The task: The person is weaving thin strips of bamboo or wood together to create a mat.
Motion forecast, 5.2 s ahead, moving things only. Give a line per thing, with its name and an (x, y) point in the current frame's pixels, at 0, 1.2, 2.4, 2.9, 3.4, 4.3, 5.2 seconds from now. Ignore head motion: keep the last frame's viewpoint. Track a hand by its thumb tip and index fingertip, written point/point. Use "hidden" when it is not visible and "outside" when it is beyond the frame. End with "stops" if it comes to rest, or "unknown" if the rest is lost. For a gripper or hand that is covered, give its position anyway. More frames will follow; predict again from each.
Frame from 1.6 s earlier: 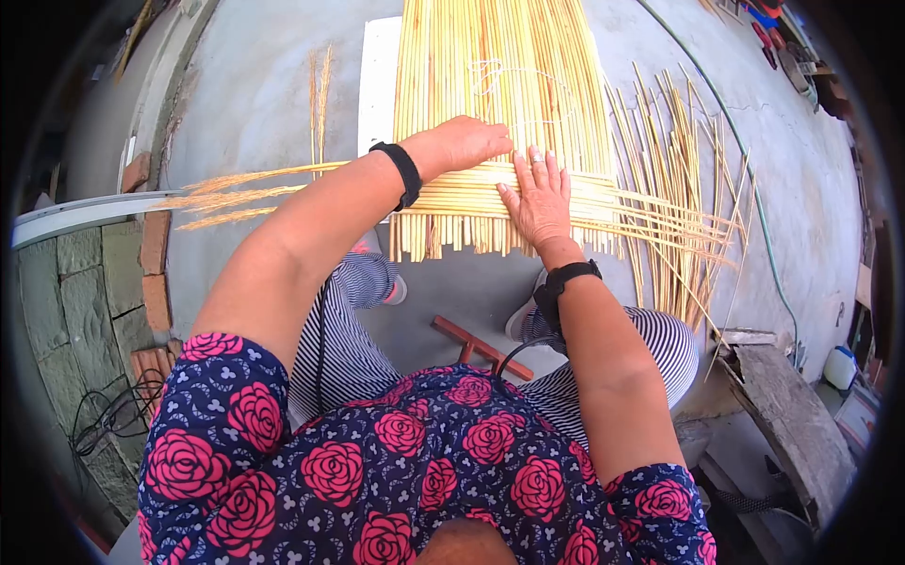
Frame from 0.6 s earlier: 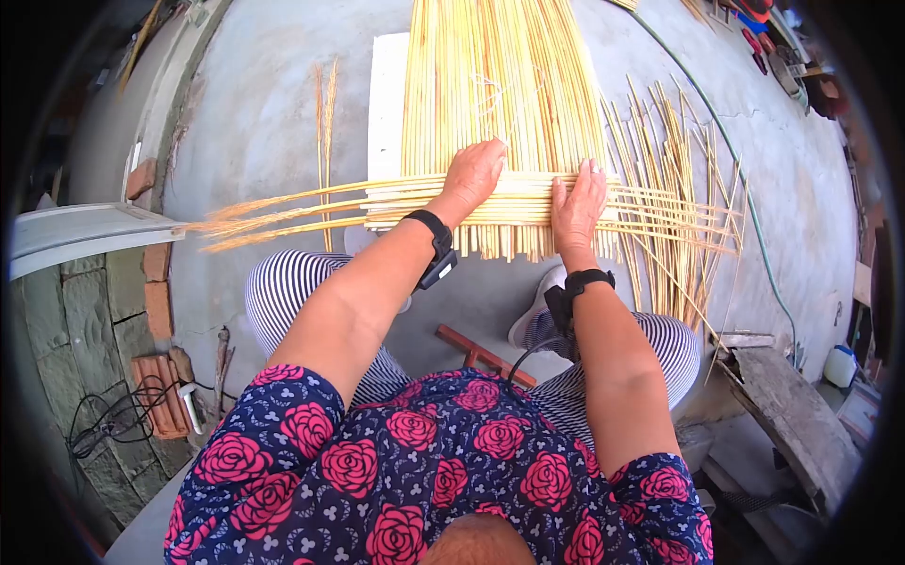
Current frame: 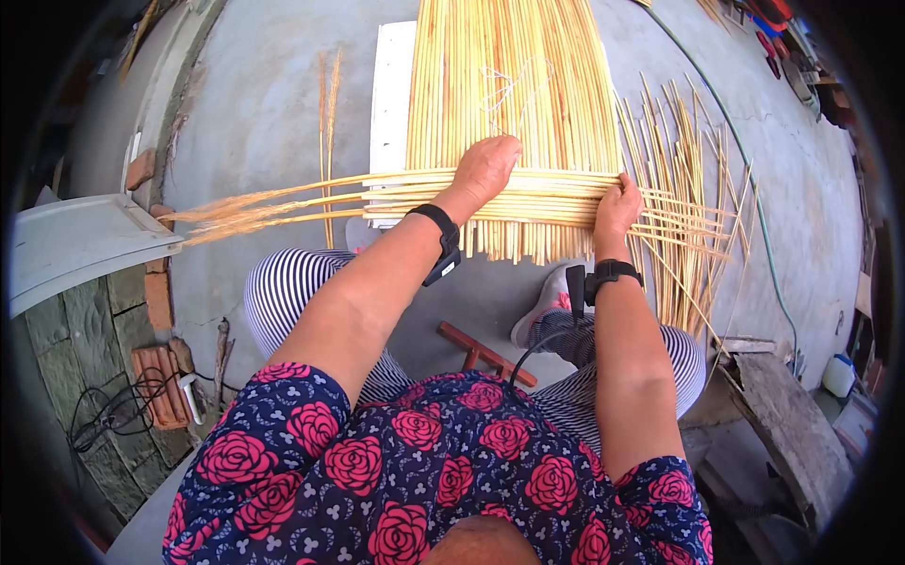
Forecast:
left hand: (516, 155)/(512, 153) (515, 167)/(512, 162) (532, 239)/(532, 201) (541, 246)/(540, 202) (539, 247)/(538, 202) (539, 250)/(543, 204) (533, 253)/(541, 206)
right hand: (616, 188)/(620, 175) (517, 205)/(532, 172) (539, 211)/(552, 178) (547, 211)/(559, 181) (550, 157)/(546, 150) outside outside

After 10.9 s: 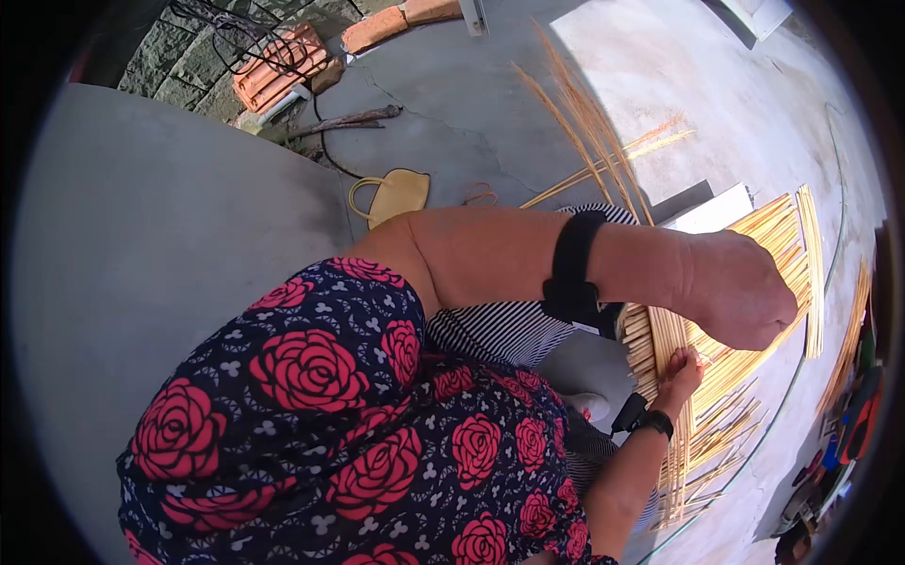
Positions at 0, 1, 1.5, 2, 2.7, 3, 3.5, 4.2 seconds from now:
pair of long stalks with feathery tips: (594, 168) (602, 165) (525, 170) (425, 100) (329, 70) (361, 58) (349, 100) (755, 166)
left hand: (750, 319)/(739, 316) (528, 209)/(527, 211) (462, 240)/(456, 239) (409, 228)/(405, 223) (477, 142)/(476, 139) (489, 144)/(486, 141) (454, 138)/(455, 134) (786, 298)/(781, 303)

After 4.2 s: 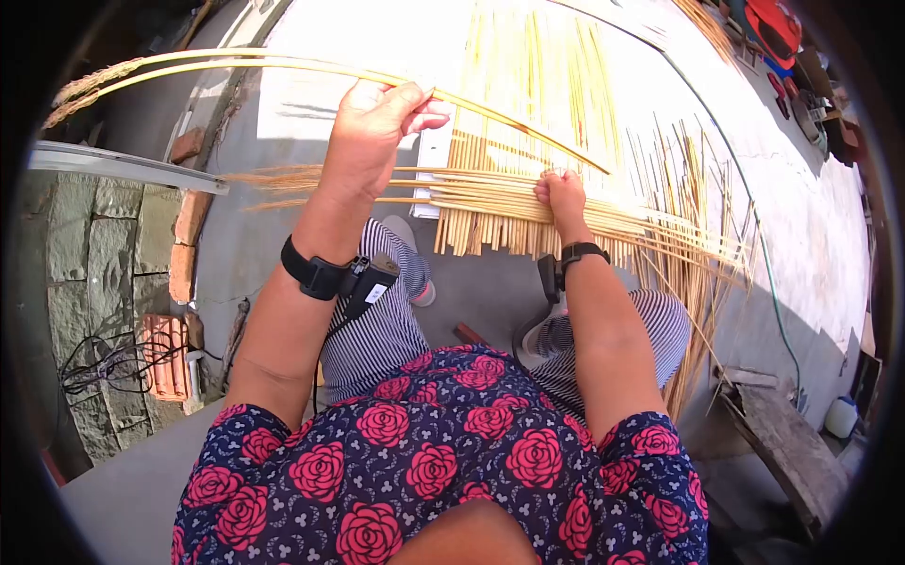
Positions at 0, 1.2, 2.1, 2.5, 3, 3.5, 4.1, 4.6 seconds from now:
pair of long stalks with feathery tips: (332, 68) (544, 135) (535, 144) (533, 160) (528, 166) (540, 167) (546, 172) (561, 181)
left hand: (417, 84)/(434, 87) (489, 130)/(490, 132) (493, 149)/(492, 150) (489, 154)/(491, 151) (493, 177)/(498, 168) (508, 168)/(508, 161) (519, 201)/(522, 192) (514, 196)/(519, 185)
right hand: (549, 172)/(548, 173) (553, 175)/(553, 175) (561, 173)/(562, 162) (565, 172)/(562, 166) (574, 172)/(568, 170) (580, 170)/(573, 169) (581, 167)/(575, 167) (630, 187)/(624, 188)

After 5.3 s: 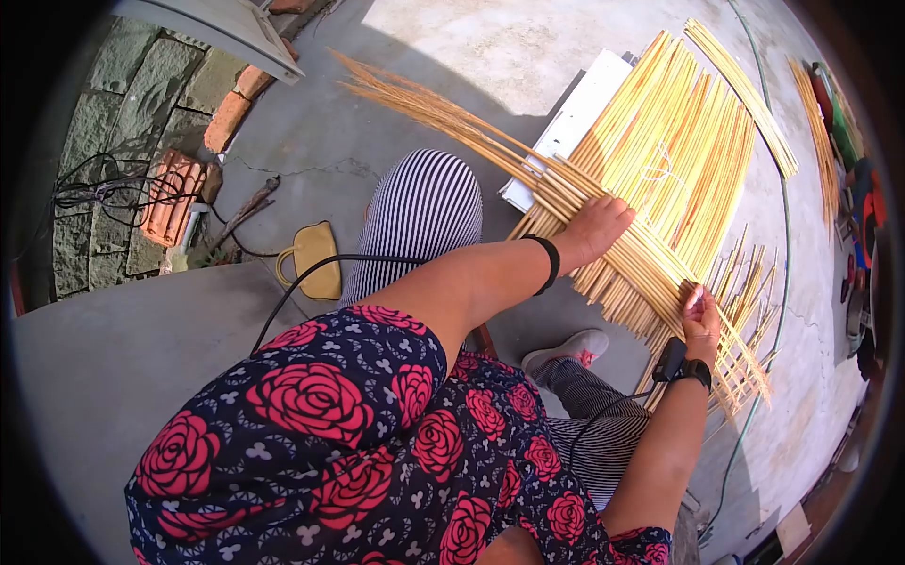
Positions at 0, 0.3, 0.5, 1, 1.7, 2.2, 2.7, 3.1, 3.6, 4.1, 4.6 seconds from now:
pair of long stalks with feathery tips: (656, 243) (657, 239) (658, 239) (657, 241) (659, 242) (663, 248) (667, 250) (669, 252) (677, 259) (673, 254) (673, 252)
left hand: (619, 228)/(631, 214) (621, 218)/(623, 218) (624, 218)/(626, 218) (622, 219)/(624, 219) (624, 222)/(625, 221) (632, 224)/(641, 219) (644, 234)/(651, 231) stops
right hand: (707, 290)/(703, 289) (706, 290)/(703, 290) (706, 289)/(703, 288) (705, 287)/(702, 287) (705, 288)/(703, 288) (704, 287)/(701, 288) (699, 287)/(697, 286) (700, 288)/(696, 284) (668, 286)/(665, 285) (652, 272)/(646, 276) (645, 270)/(648, 264)

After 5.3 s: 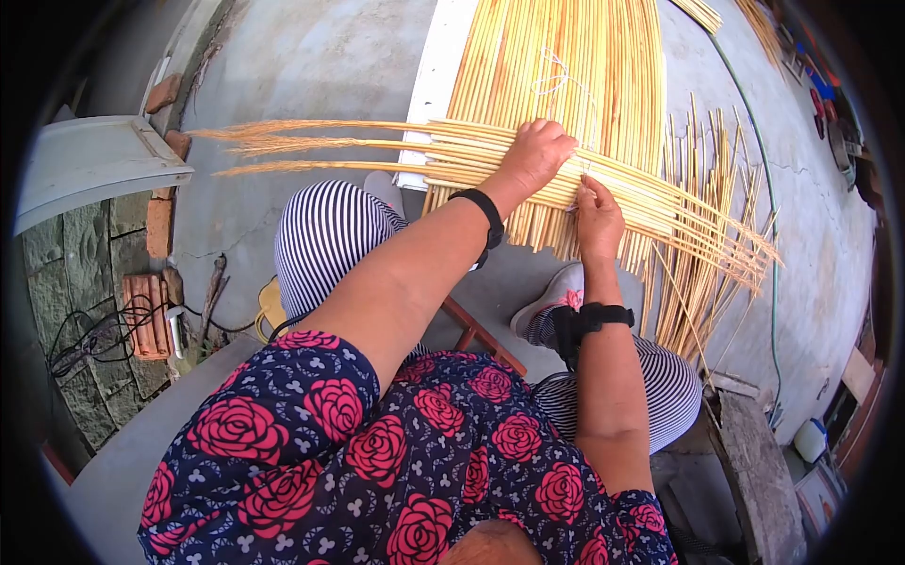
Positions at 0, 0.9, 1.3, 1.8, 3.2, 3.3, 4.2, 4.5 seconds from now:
white thread with needle: (556, 79) (557, 80) (554, 77) (555, 74) (558, 69) (556, 69) (572, 74) (589, 66)
right hand: (580, 189)/(584, 181) (584, 187)/(583, 181) (582, 181)/(579, 175) (582, 179)/(581, 176) (584, 156)/(581, 161) (585, 154)/(582, 157) (593, 92)/(599, 100) (635, 33)/(624, 38)

